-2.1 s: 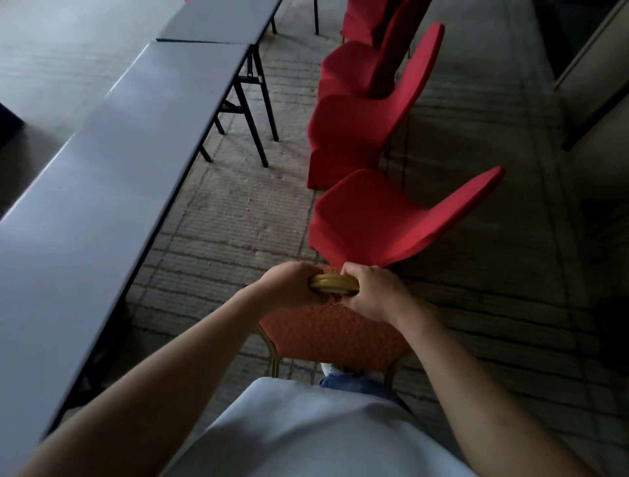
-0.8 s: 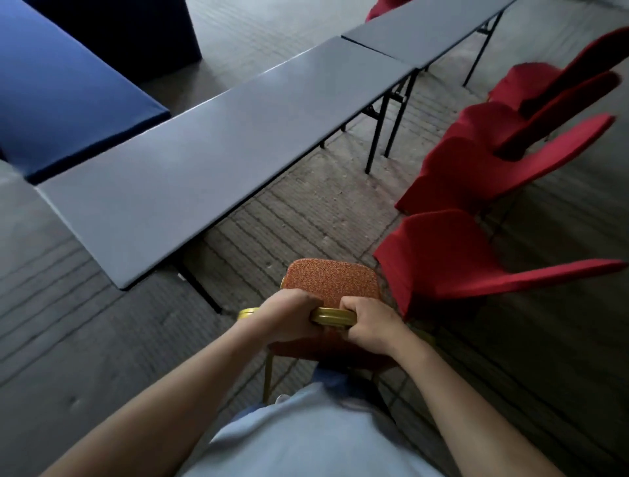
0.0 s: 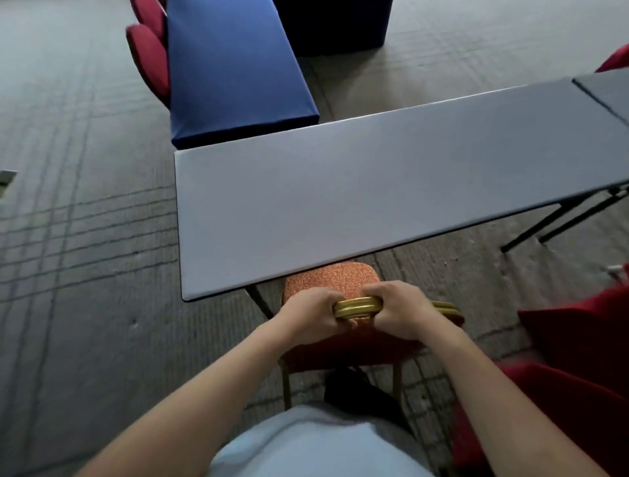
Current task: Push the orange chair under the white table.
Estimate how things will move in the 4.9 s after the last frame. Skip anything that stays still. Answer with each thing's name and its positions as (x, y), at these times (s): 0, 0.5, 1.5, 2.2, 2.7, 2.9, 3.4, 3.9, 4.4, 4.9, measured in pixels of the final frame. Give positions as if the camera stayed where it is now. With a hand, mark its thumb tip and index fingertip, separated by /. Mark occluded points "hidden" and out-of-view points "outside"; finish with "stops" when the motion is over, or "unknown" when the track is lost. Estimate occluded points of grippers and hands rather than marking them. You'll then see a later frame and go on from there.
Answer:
orange chair with gold frame: (346, 320) (367, 257) (367, 298) (343, 282) (323, 267) (320, 266) (318, 262) (317, 260) (320, 258) (329, 262)
left hand: (356, 323)/(341, 314) (357, 243)/(342, 238) (363, 282)/(349, 271) (340, 294)/(333, 281) (316, 285)/(310, 271) (317, 285)/(307, 272) (317, 281)/(302, 268) (317, 268)/(294, 265) (317, 266)/(294, 266) (319, 270)/(299, 268)
right hand: (376, 317)/(369, 306) (373, 235)/(369, 230) (375, 283)/(375, 271) (358, 290)/(357, 280) (340, 277)/(328, 270) (339, 276)/(330, 268) (323, 275)/(325, 264) (328, 264)/(335, 256) (328, 265)/(335, 256) (332, 268)/(341, 256)

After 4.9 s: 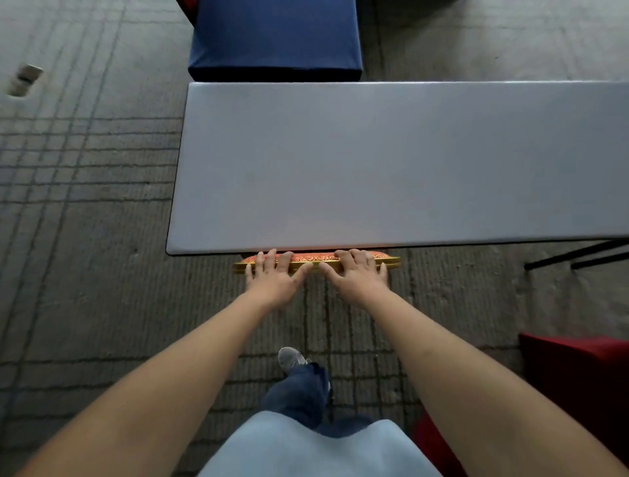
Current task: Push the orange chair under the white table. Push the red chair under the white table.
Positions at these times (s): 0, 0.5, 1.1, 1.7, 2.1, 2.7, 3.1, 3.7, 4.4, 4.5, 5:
orange chair with gold frame: (316, 261) (335, 263) stops
red covered chair: (432, 447) (432, 447) (432, 447) (432, 447) (432, 447) outside outside outside outside outside outside
left hand: (307, 263)/(289, 251) (465, 369)/(460, 324) outside outside outside outside outside outside outside outside outside
right hand: (322, 264)/(338, 249) (449, 383)/(472, 353) outside outside outside outside outside outside outside outside outside

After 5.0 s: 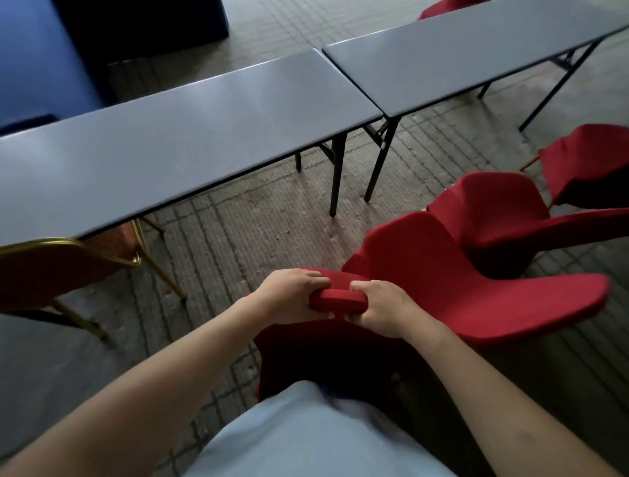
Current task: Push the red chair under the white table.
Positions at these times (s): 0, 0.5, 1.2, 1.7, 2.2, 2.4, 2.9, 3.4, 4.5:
red covered chair: (329, 329) (313, 335) (241, 297) (206, 258) (202, 233) (204, 234) (213, 242) (203, 235) (202, 242)
left hand: (334, 317)/(323, 293) (287, 393)/(279, 367) (180, 347)/(164, 334) (127, 209)/(110, 204) (106, 149)/(88, 147) (106, 152)/(87, 150) (114, 181)/(101, 173) (117, 199)/(109, 188) (122, 194)/(114, 200)
right hand: (347, 315)/(359, 305) (306, 391)/(309, 376) (206, 339)/(202, 329) (148, 203)/(148, 192) (127, 149)/(126, 138) (128, 152)/(126, 141) (140, 173)/(139, 165) (149, 188)/(144, 181) (149, 200)/(144, 180)

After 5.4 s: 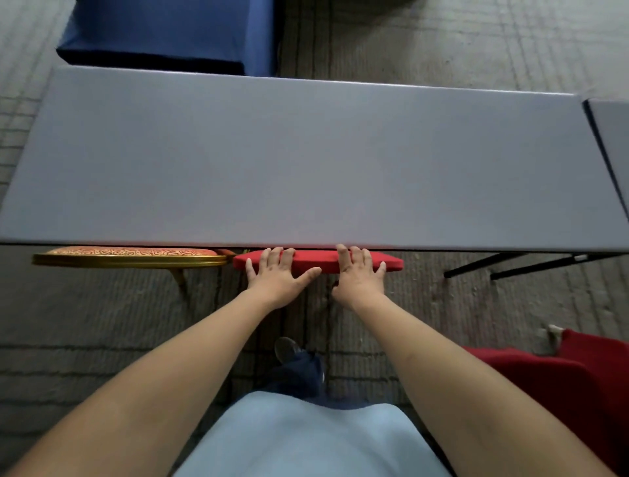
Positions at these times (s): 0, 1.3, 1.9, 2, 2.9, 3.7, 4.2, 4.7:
red covered chair: (318, 262) (307, 255) stops
red covered chair: (545, 398) (545, 398) (545, 398) (545, 398) outside outside outside outside
left hand: (316, 266)/(289, 247) outside outside outside outside outside outside outside
right hand: (336, 288)/(342, 243) outside outside outside outside outside outside outside

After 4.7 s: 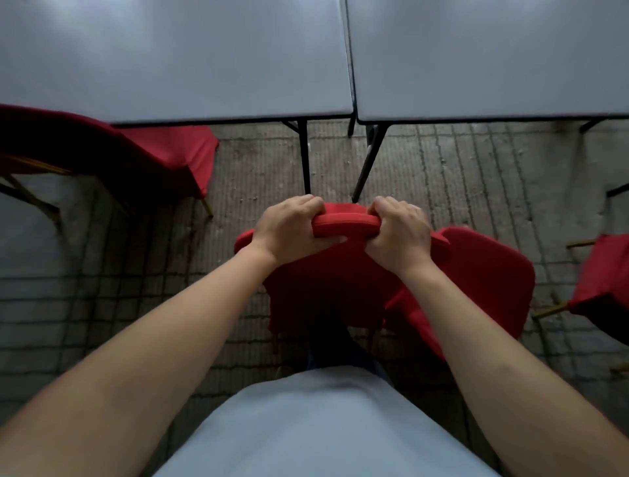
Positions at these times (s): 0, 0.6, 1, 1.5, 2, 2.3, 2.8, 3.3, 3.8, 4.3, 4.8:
red covered chair: (336, 261) (332, 243) (329, 272) (278, 279) (228, 235) (209, 170) (189, 131) (183, 126) (168, 108) (164, 91) (176, 101)
left hand: (344, 239)/(319, 218) (336, 212)/(315, 194) (326, 275)/(307, 256) (243, 334)/(230, 319) (200, 260)/(180, 248) (180, 155)/(160, 145) (158, 86)/(139, 78) (157, 94)/(136, 80) (142, 88)/(131, 79) (146, 87)/(140, 79) (162, 110)/(165, 96)
right hand: (369, 231)/(370, 219) (360, 205)/(360, 193) (353, 268)/(351, 256) (277, 331)/(272, 320) (221, 248)/(217, 239) (194, 145)/(194, 136) (173, 81)/(175, 71) (175, 88)/(174, 77) (163, 81)/(159, 70) (170, 80)/(164, 71) (189, 100)/(185, 94)

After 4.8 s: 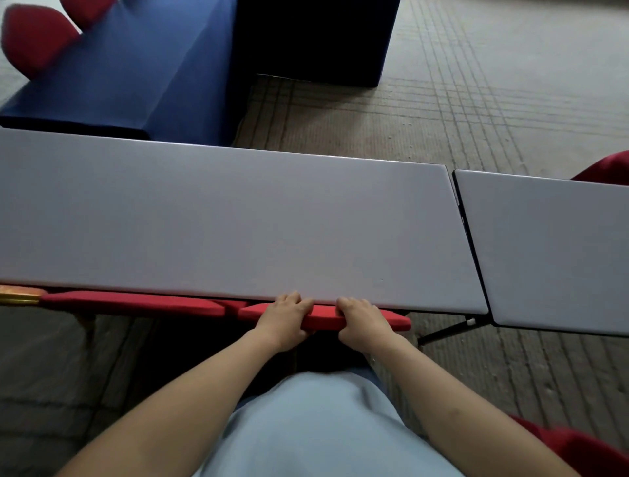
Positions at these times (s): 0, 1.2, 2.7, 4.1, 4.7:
red covered chair: (324, 319) (319, 312) (317, 286) stops
red covered chair: (580, 450) (580, 450) (580, 450) outside outside
left hand: (309, 331)/(309, 307) (296, 328)/(303, 295) outside outside outside
right hand: (348, 330)/(341, 317) (345, 331)/(328, 310) outside outside outside

